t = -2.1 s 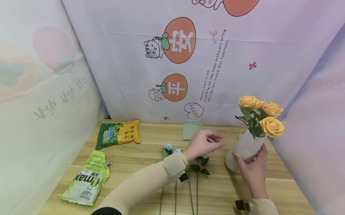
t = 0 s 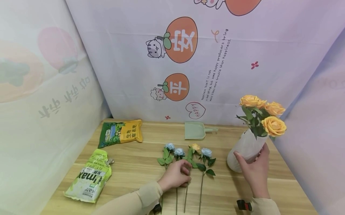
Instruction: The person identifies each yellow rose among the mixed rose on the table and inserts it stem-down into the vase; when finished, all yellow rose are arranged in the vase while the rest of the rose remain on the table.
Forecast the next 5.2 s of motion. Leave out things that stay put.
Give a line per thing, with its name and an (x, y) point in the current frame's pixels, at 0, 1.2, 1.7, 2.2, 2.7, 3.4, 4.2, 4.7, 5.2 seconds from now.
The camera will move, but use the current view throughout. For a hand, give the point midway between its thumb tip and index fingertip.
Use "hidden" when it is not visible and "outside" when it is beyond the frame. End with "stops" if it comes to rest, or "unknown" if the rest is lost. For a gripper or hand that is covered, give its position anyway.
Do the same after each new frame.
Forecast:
yellow rose: (191, 164) (192, 145) (204, 119) (233, 88) (251, 79) (257, 100) (250, 113) (253, 117) (254, 118)
left hand: (195, 174) (196, 154) (208, 132) (237, 106) (256, 97) (259, 119) (256, 128) (256, 131) (247, 133)

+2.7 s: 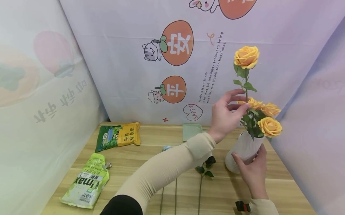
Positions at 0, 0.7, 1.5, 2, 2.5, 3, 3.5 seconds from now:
yellow rose: (246, 81) (253, 102) (246, 114) (249, 118) stops
left hand: (252, 98) (255, 120) (253, 129) (253, 132) (244, 134) (227, 140) (197, 153)

